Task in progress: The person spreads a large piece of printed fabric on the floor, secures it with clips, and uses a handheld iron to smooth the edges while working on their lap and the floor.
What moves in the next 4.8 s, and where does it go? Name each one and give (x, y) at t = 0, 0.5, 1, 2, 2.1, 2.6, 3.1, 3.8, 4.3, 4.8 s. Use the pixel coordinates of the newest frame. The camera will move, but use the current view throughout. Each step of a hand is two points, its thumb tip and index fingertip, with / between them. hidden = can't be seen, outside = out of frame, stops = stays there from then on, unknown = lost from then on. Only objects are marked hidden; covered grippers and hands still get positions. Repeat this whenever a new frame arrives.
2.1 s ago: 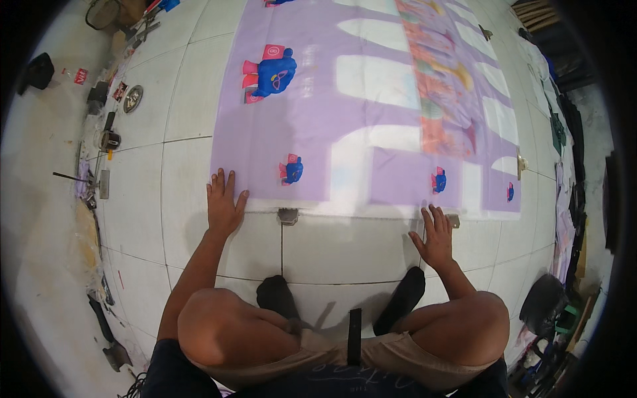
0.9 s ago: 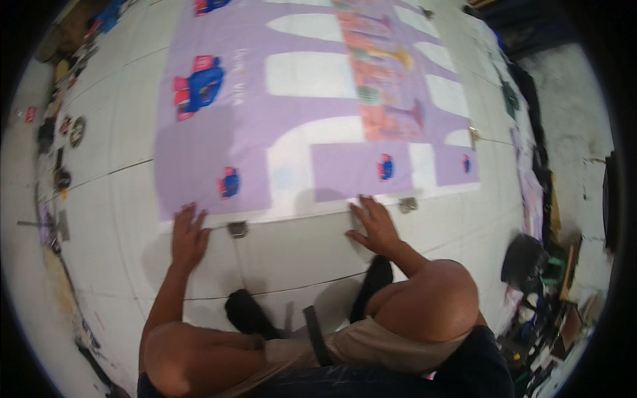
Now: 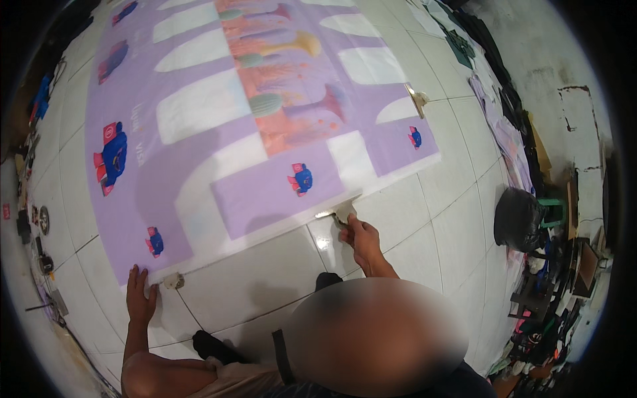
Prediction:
flat lilac printed fabric sheet: (234, 104) (234, 104) (234, 104) (234, 104) (234, 104) (234, 104) (234, 104) (234, 104) (234, 104) (228, 123)
large metal bulldog clip: (341, 210) (357, 241) stops
large metal bulldog clip: (173, 281) (173, 281) (173, 281) (173, 281) (173, 281) (173, 281) (173, 281) (176, 280) (201, 313) (204, 314)
left hand: (151, 288)/(143, 271) (143, 279)/(135, 267) (140, 274)/(128, 262) (143, 273)/(129, 263) (140, 277)/(125, 268) (147, 275)/(129, 265) (148, 274)/(131, 264) (146, 273)/(129, 262) (143, 272)/(128, 261) (161, 279)/(155, 269)
right hand: (352, 214)/(345, 223) (353, 218)/(363, 199) (348, 211)/(356, 193) (318, 225)/(324, 196) (313, 234)/(314, 206) (322, 229)/(315, 213) (220, 268)/(210, 253) (179, 272)/(185, 280) (206, 319)/(225, 309) (219, 254)/(219, 250)

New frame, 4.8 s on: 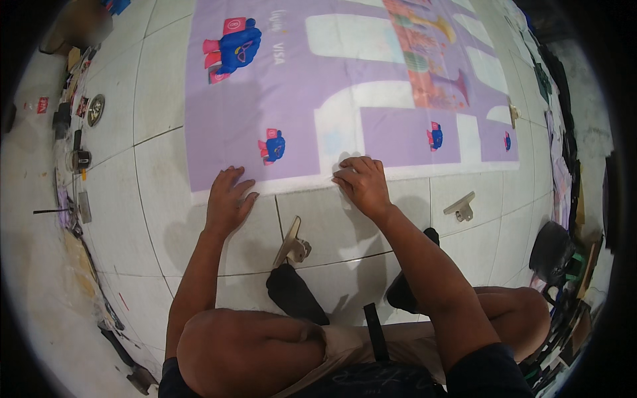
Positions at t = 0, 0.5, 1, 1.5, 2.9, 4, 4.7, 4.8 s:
flat lilac printed fabric sheet: (358, 65) (359, 65) (356, 65) (357, 62) (365, 45) stops
large metal bulldog clip: (293, 245) (293, 245) (293, 245) (293, 245) (293, 245) (307, 182) stops
left hand: (251, 195)/(249, 181) (245, 181)/(245, 177) stops
right hand: (339, 180)/(340, 176) (337, 167)/(340, 169) (339, 175)/(340, 167) (338, 179)/(335, 173) (303, 249)/(318, 239) (310, 193)/(307, 202) (478, 211)/(485, 222) (465, 217)/(465, 227)

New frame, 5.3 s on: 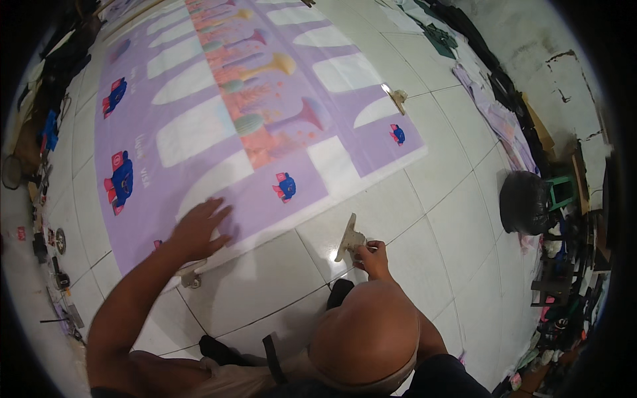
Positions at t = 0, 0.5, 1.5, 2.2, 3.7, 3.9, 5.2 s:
flat lilac printed fabric sheet: (219, 114) (219, 114) (209, 128) (203, 129) (203, 94) stops
large metal bulldog clip: (350, 240) (348, 240) (348, 237) (341, 230) (333, 200) stops
left hand: (225, 238)/(226, 208) (307, 223)/(305, 199) (300, 205)/(298, 200) (301, 220)/(306, 204) outside/(309, 394) (448, 385)/(433, 375) outside
right hand: (357, 242)/(361, 245) (353, 246)/(353, 251) (351, 249)/(352, 251) (346, 240)/(346, 246) (444, 371)/(420, 347) (502, 352)/(485, 322) outside

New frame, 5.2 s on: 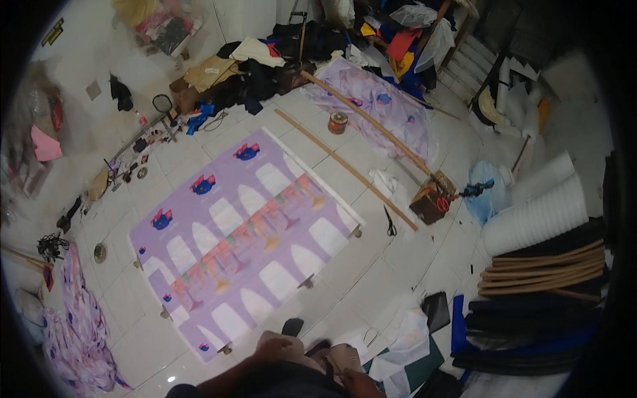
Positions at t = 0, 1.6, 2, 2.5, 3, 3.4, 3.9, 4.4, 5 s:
long wooden stick: (348, 167) (348, 167) (348, 167) (348, 167) (348, 167) (339, 164) (315, 159) (289, 258) (273, 226)
left hand: (287, 351)/(287, 345) (378, 271)/(381, 261) (384, 277)/(387, 268) (382, 284)/(383, 276) (252, 272)/(243, 265) (307, 281)/(297, 282) (291, 288)/(281, 295) stops
right hand: (338, 380)/(341, 375) (431, 183)/(434, 175) (438, 184)/(440, 178) (443, 180)/(444, 176) (432, 159)/(434, 157) (395, 215)/(401, 209) (392, 204)/(393, 198) (364, 212)/(360, 207) (352, 203)/(348, 197)

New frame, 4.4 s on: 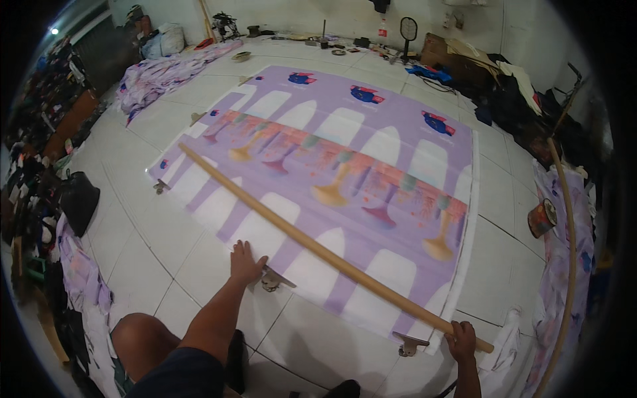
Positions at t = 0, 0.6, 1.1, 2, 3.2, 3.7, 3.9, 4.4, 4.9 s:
long wooden stick: (323, 254) (367, 209) (405, 175) (465, 213) (492, 263) (487, 246) (406, 219) (364, 211) (463, 223)
right hand: (447, 337)/(454, 324) (453, 309)/(461, 295) (453, 255)/(461, 245) (479, 313)/(488, 304) (465, 374)/(476, 369) (462, 371)/(475, 364) (450, 354)/(461, 342) (445, 303)/(452, 288) (467, 327)/(479, 320)

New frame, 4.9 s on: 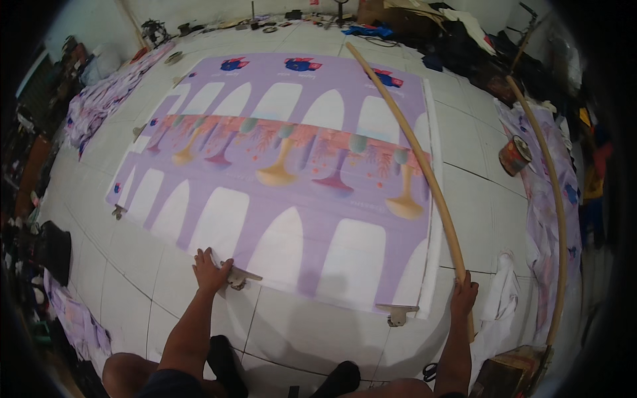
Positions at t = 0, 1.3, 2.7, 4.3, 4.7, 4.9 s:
long wooden stick: (428, 174) (474, 201) stops
crumpled lilac printed fabric: (110, 95) (110, 95) (110, 95) (126, 80) (98, 61) (78, 58)
left hand: (231, 262)/(207, 249) (239, 298)/(233, 285) (33, 271)/(39, 282) (121, 94)/(123, 92) (72, 81)/(74, 82) (59, 77)/(65, 79)
right hand: (459, 281)/(469, 271) (402, 379)/(408, 369) (78, 157)/(88, 164) (83, 91)/(91, 88) (78, 101)/(84, 100) (56, 97)/(69, 88)

